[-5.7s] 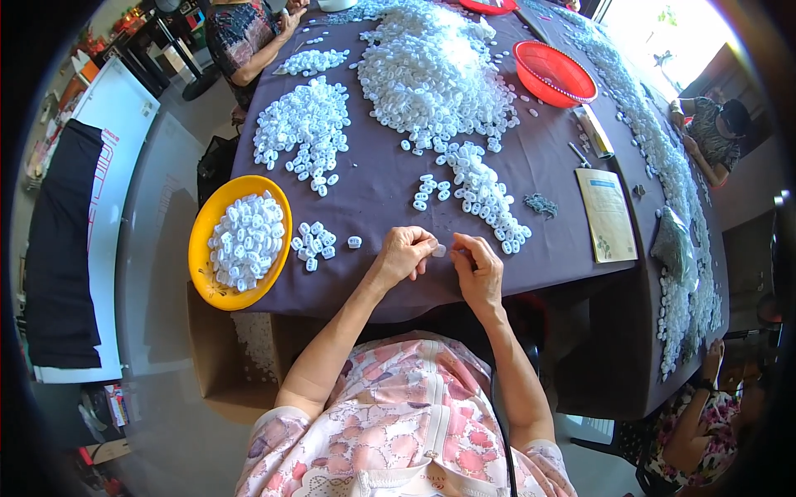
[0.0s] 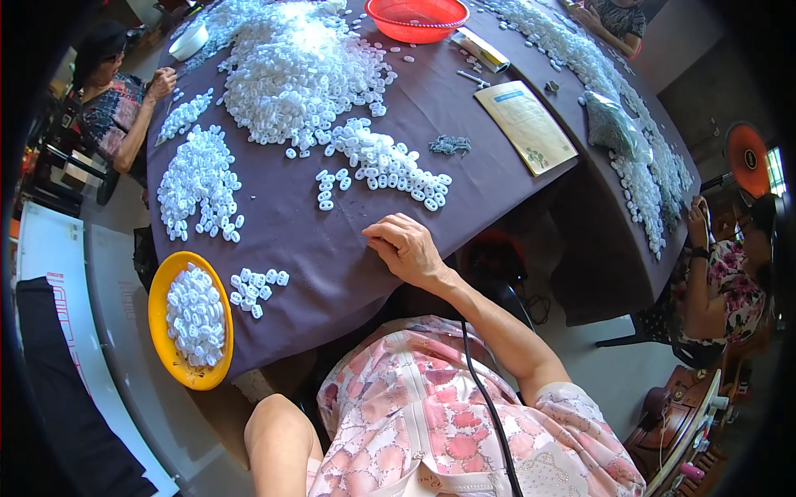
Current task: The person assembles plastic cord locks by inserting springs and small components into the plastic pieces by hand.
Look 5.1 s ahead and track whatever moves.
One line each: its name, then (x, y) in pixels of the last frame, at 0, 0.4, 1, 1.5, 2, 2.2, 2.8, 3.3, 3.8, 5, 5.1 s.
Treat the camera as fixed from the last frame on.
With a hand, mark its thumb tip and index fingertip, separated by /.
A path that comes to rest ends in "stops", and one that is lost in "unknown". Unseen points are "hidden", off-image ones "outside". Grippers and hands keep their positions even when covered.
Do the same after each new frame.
white plastic cord lock body: hidden hidden hidden hidden (346, 204) (373, 238) (374, 231) (377, 233) (379, 234) (364, 228) (360, 227)
right hand: (372, 243)/(370, 234) (374, 242)/(369, 233) (379, 244)/(375, 236) (376, 247)/(371, 237) (480, 161)/(478, 158) (466, 158)/(465, 155) (420, 201)/(417, 202) (384, 227)/(379, 222) (385, 227)/(380, 221) (369, 214)/(365, 208) (361, 208)/(356, 204)

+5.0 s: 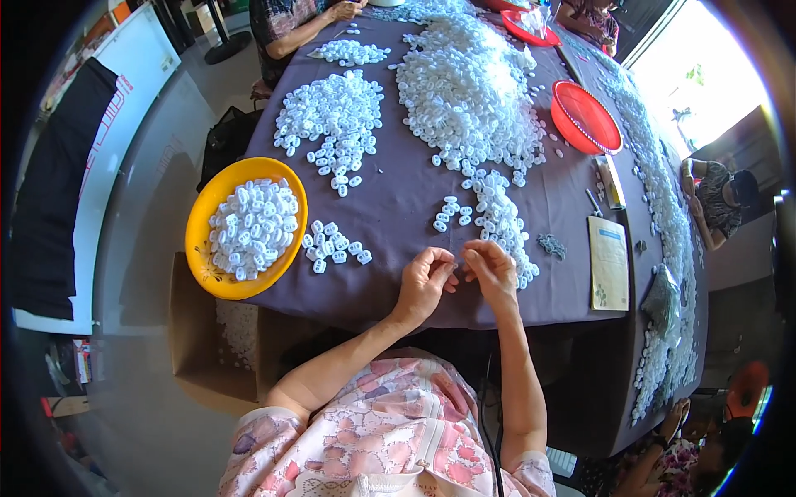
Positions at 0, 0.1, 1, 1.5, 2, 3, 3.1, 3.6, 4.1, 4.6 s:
right hand: (465, 256)/(464, 249) (459, 246)/(458, 240) (468, 252)/(466, 246) (479, 265)/(482, 262) (472, 261)/(474, 255) (469, 260)/(470, 254) (470, 260)/(470, 255) (470, 262)/(469, 255) (467, 267)/(468, 256) (461, 272)/(461, 263)

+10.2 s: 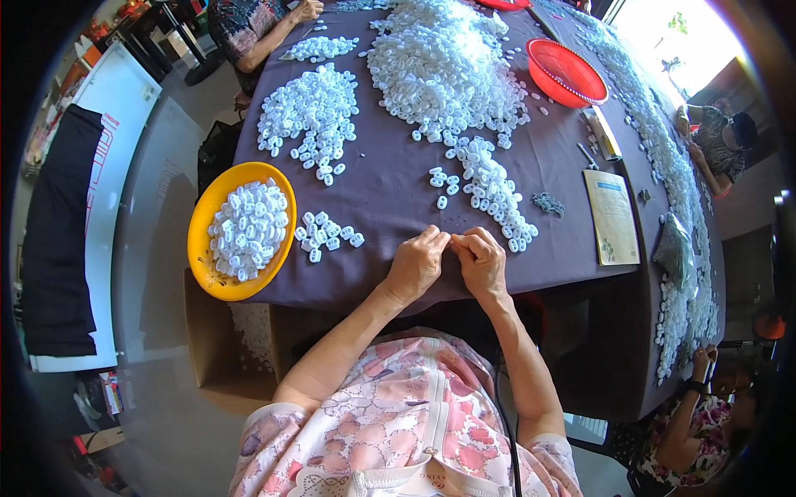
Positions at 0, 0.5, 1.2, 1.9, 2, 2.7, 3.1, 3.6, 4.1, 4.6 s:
white plastic cord lock body: (449, 240) (447, 239) (454, 238) (375, 244) (375, 242) hidden hidden hidden hidden hidden
handful of white cord locks: (322, 234) (322, 234) (322, 234) (336, 231) (339, 230) (291, 215) (262, 205) (258, 229) hidden hidden
white plastic cord lock: hidden hidden hidden hidden hidden hidden (335, 214) (344, 212) (351, 211) (352, 216)
left hand: (441, 243)/(446, 242) (443, 233)/(441, 232) (445, 236)/(446, 236) (347, 242)/(325, 212) (346, 233)/(324, 207) (354, 202)/(355, 196) (258, 202)/(259, 196) (244, 224)/(245, 213) (352, 224)/(343, 211) (355, 220)/(348, 208)
right hand: (456, 243)/(457, 240) (458, 241)/(456, 231) (457, 247)/(457, 235) (380, 248)/(378, 233) (377, 248)/(370, 222) (359, 214)/(364, 216) (271, 216)/(269, 208) (296, 199)/(289, 191) (415, 228)/(412, 225) (425, 236)/(421, 233)

